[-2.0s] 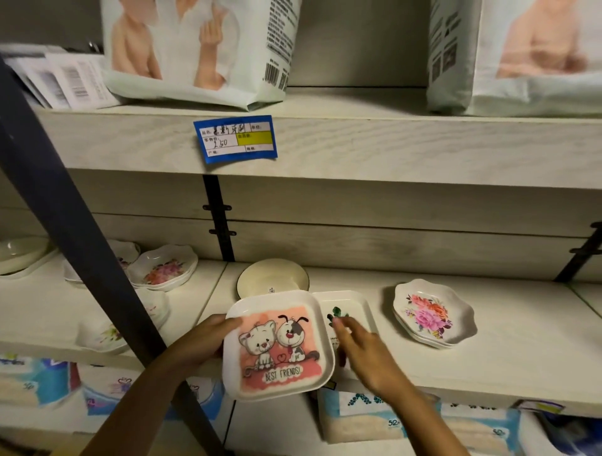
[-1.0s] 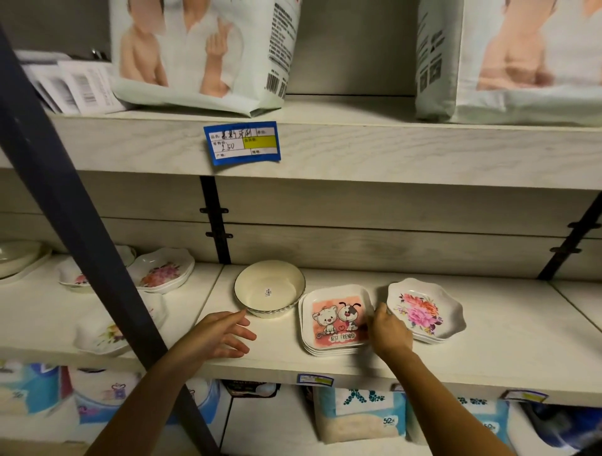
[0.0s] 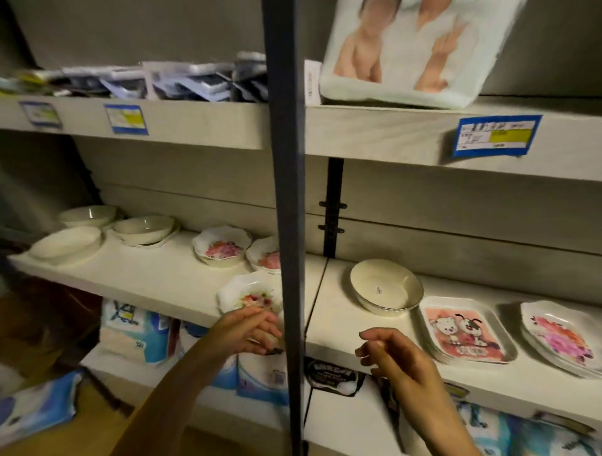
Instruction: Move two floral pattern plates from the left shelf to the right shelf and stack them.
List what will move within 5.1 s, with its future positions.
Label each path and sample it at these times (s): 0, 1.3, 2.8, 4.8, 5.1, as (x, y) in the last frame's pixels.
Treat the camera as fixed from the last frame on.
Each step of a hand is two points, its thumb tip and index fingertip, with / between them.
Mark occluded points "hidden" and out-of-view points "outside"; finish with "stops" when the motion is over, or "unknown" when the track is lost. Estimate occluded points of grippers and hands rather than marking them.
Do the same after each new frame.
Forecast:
scalloped plate with multicolored bouquet: (252, 296) (224, 282) (217, 270) (435, 403) (550, 405)
scalloped plate with pink roses: (222, 244) (222, 244) (211, 243) hidden (385, 374)
left hand: (263, 316)/(276, 334) (199, 279)/(204, 284) (192, 246)/(193, 253) unknown
right hand: (369, 346)/(358, 343) (242, 296)/(251, 295) (237, 280)/(241, 285) (488, 422)/(484, 402) outside/(598, 406)

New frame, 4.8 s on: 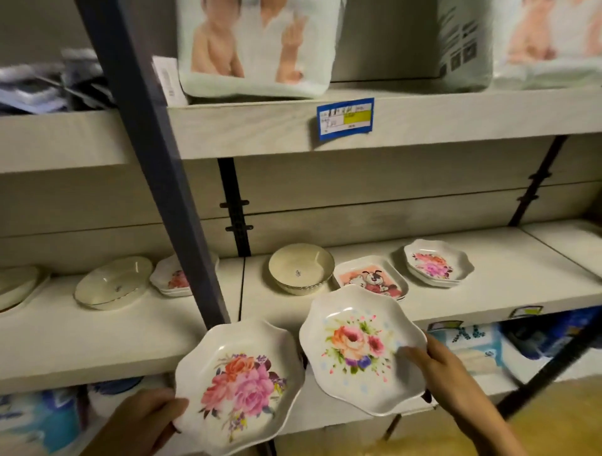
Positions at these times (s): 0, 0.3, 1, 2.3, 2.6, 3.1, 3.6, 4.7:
scalloped plate with multicolored bouquet: (363, 350) (437, 314) (461, 255) (454, 253) (454, 253) hidden hidden hidden
scalloped plate with pink roses: hidden (318, 344) (394, 278) (419, 268) (422, 269) (441, 250) (428, 260) (429, 254)
right hand: (402, 346)/(396, 333) (470, 313)/(462, 303) (490, 247)/(490, 259) (478, 255)/(470, 247) (482, 254)/(473, 259) (488, 249)/(482, 249) (469, 252)/(469, 254) (468, 267)/(461, 254)

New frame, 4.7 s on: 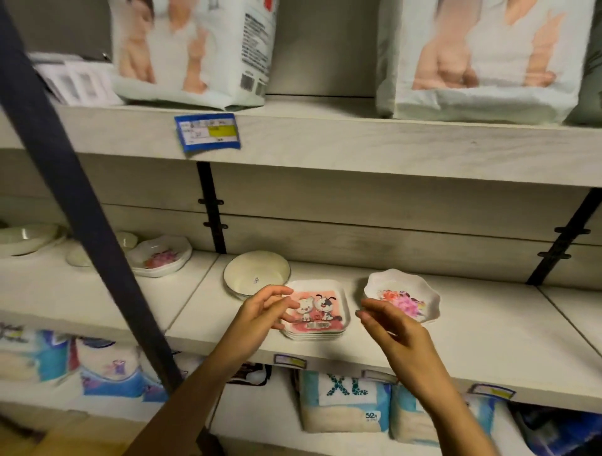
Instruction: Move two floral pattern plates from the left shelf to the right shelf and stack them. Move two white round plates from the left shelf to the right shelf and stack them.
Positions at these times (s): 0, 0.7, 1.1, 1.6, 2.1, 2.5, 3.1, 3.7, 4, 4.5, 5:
round cream plate with dark rim: (99, 250) (99, 250) (99, 250) (99, 250) (107, 253) (48, 259) outside outside outside outside (21, 300)
round cream plate with dark rim: (25, 239) (25, 239) (25, 239) (25, 239) (25, 239) (25, 239) (25, 239) (25, 240) (31, 240) outside outside
left hand: (290, 296)/(299, 292) (74, 294)/(90, 294) (12, 278)/(23, 282) (16, 255)/(19, 260) (76, 265)/(86, 267) (9, 261)/(20, 258) outside outside outside outside outside
right hand: (360, 316)/(355, 299) (97, 318)/(101, 303) (14, 298)/(18, 286) outside/(1, 256) (33, 264)/(30, 256) (24, 255)/(52, 265) outside outside outside outside (36, 311)/(46, 300)

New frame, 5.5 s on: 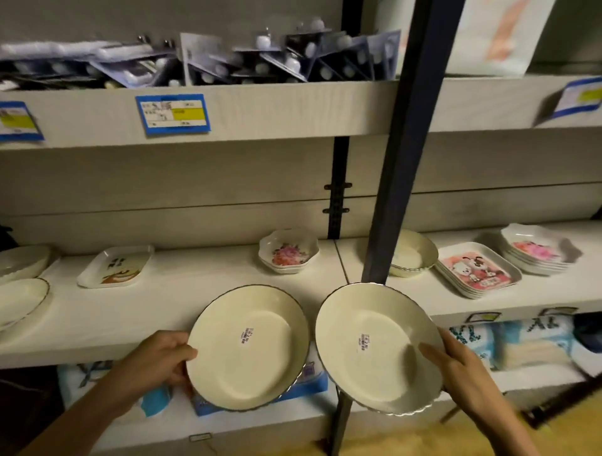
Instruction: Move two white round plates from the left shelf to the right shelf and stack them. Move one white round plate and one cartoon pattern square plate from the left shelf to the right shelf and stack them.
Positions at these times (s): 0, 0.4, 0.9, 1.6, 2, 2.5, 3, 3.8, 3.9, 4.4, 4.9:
round cream plate with dark rim: (379, 349) (476, 337) (525, 293) (412, 243) (414, 246) (471, 234) (471, 234) hidden hidden hidden hidden
round cream plate with dark rim: (247, 347) (333, 367) (415, 340) (420, 318) (423, 311) (466, 294) (443, 237) (404, 245) stops
left hand: (190, 354)/(199, 361) (295, 374)/(290, 384) (383, 351)/(393, 358) (393, 326)/(404, 334) (405, 321)/(410, 323) (438, 300)/(448, 304) (447, 255)/(454, 267) (424, 255)/(432, 261) (425, 253)/(433, 261) (440, 265)/(450, 272) (276, 292)/(290, 300)
right hand: (421, 348)/(409, 331) (513, 334)/(498, 322) (553, 279)/(546, 290) (438, 249)/(434, 255) (439, 240)/(443, 238) (530, 286)/(514, 288) (487, 246)/(482, 248) (432, 250)/(443, 240) (440, 245)/(442, 237) (522, 266)/(512, 251) (346, 301)/(339, 287)

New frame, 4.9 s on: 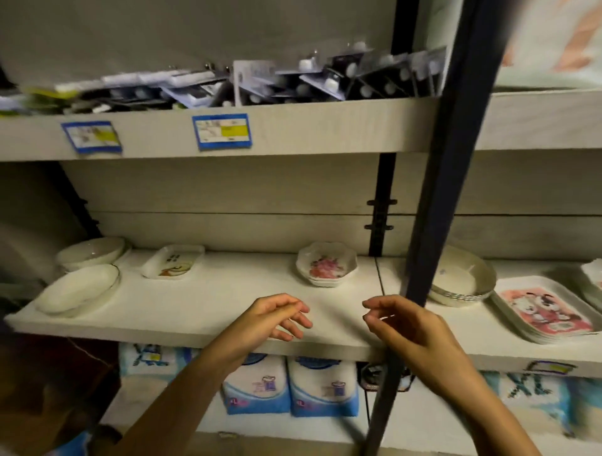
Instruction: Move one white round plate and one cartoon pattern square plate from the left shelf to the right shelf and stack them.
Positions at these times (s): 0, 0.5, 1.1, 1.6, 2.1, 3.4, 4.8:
round cream plate with dark rim: (78, 290) (78, 290) (93, 295) (110, 296) (134, 309) (191, 291) (435, 387)
square plate with rice bowl drawing: (173, 261) (173, 261) (173, 261) (173, 261) (173, 261) (122, 267) (275, 371)
left hand: (299, 303)/(312, 313) (169, 297)/(181, 305) (48, 290)/(44, 295) (43, 307)/(53, 303) (64, 300)/(70, 300) (92, 274)/(96, 267) (230, 391)/(243, 373)
right hand: (366, 322)/(360, 306) (238, 294)/(231, 287) (99, 286)/(91, 280) (93, 298)/(95, 294) (122, 296)/(131, 299) (191, 294)/(188, 298) (494, 398)/(486, 411)

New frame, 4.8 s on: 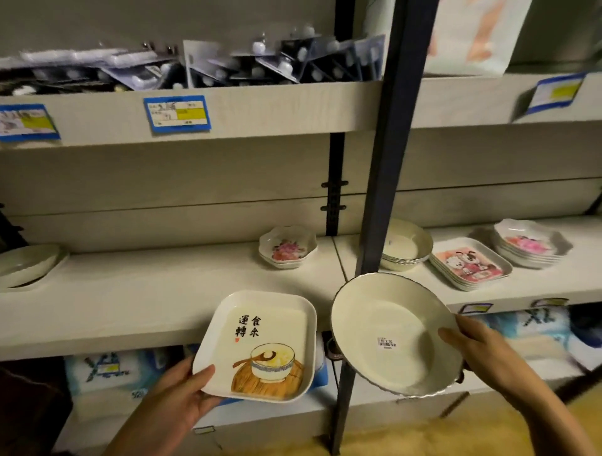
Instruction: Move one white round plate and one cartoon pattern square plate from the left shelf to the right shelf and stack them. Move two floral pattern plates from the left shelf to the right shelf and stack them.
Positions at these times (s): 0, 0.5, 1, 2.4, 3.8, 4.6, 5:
round cream plate with dark rim: (397, 334) (539, 308) (500, 248) (403, 236) stops
square plate with rice bowl drawing: (257, 346) (391, 331) (435, 293) (484, 267) (477, 258) stops
left hand: (216, 371)/(226, 353) (369, 358)/(375, 350) (425, 311)/(426, 303) (479, 283)/(487, 276) (473, 260)/(483, 254) (394, 276)/(409, 275) (288, 289)/(302, 288)
right hand: (442, 332)/(437, 343) (575, 299)/(573, 311) (531, 241)/(530, 253) (536, 263)/(536, 265) (516, 245)/(512, 243) (475, 275)/(473, 267) (373, 285)/(370, 279)

